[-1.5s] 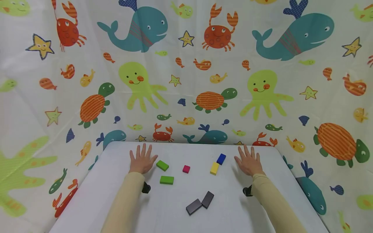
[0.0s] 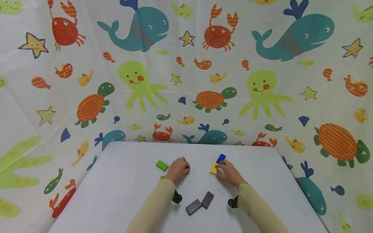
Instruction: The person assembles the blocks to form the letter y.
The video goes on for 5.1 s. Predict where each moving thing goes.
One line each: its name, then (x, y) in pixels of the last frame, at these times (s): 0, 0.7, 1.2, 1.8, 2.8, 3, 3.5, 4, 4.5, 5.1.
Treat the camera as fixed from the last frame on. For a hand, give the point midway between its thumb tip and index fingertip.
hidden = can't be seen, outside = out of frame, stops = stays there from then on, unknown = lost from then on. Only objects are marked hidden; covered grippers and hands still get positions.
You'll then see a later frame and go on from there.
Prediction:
small red block: (188, 170) (192, 169) (196, 170) (198, 170) (201, 172) stops
yellow block: (214, 168) (214, 167) (219, 166) (214, 166) (213, 167) (212, 167) (209, 165) stops
left hand: (187, 171) (191, 171) (194, 172) (196, 171) (199, 173) stops
right hand: (213, 172) (211, 168) (215, 167) (210, 167) (209, 168) (208, 168) (205, 166) stops

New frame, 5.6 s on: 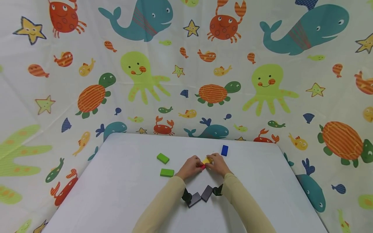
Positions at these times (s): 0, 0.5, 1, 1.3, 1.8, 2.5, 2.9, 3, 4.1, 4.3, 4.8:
blue block: (224, 150) (224, 150) (224, 150) (225, 151) (224, 154) (222, 155) (219, 151) (218, 153) (215, 155) stops
right hand: (203, 162) (203, 161) (209, 156) (219, 155) (221, 156) (219, 157) (216, 153) (215, 154) stops

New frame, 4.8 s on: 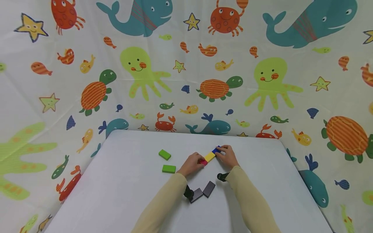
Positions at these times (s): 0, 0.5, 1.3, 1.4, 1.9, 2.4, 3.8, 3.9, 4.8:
green block: (165, 155) (165, 155) (165, 155) (165, 155) (165, 155) hidden (165, 154) (166, 154) (174, 152)
left hand: (202, 164) (202, 164) (201, 164) (201, 164) (196, 157) (172, 147) (164, 153) (165, 154) (173, 152)
right hand: (214, 151) (214, 151) (214, 151) (214, 150) (218, 148) (217, 151) (203, 161) stops

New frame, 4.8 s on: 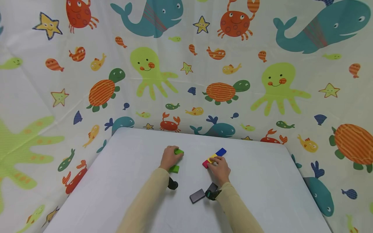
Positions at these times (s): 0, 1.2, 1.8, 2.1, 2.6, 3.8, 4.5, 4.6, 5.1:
green block: (178, 152) (196, 155) (197, 154) (199, 155) stops
left hand: (177, 152) (194, 157) (195, 158) (197, 158) (199, 159) (199, 159) (199, 159) (199, 159) (191, 154)

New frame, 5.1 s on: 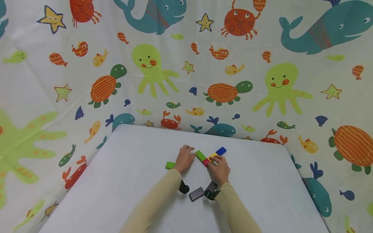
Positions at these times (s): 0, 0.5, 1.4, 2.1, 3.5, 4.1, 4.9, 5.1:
green block: (170, 166) (176, 165) (177, 163) (179, 156) (188, 148) (189, 148) stops
left hand: (192, 153) (173, 163) (175, 165) (178, 159) (186, 151) (187, 150) stops

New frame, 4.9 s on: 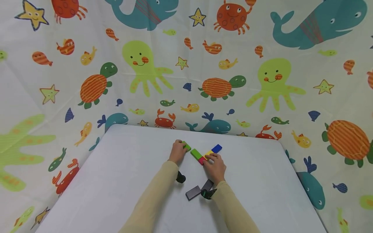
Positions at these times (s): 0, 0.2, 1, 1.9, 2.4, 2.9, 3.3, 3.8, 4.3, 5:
dark gray block: (207, 185) (207, 185) (207, 185) (207, 185) (207, 185) (207, 185) (208, 185) (205, 198) (204, 207) (204, 200)
dark gray block: (193, 193) (193, 193) (193, 193) (193, 193) (193, 193) (193, 193) (193, 193) (189, 197) (186, 209) (186, 208)
left hand: (183, 147) (184, 147) (186, 148) (184, 145) (191, 156) (200, 178) (204, 186) (200, 194) (201, 206) (200, 199)

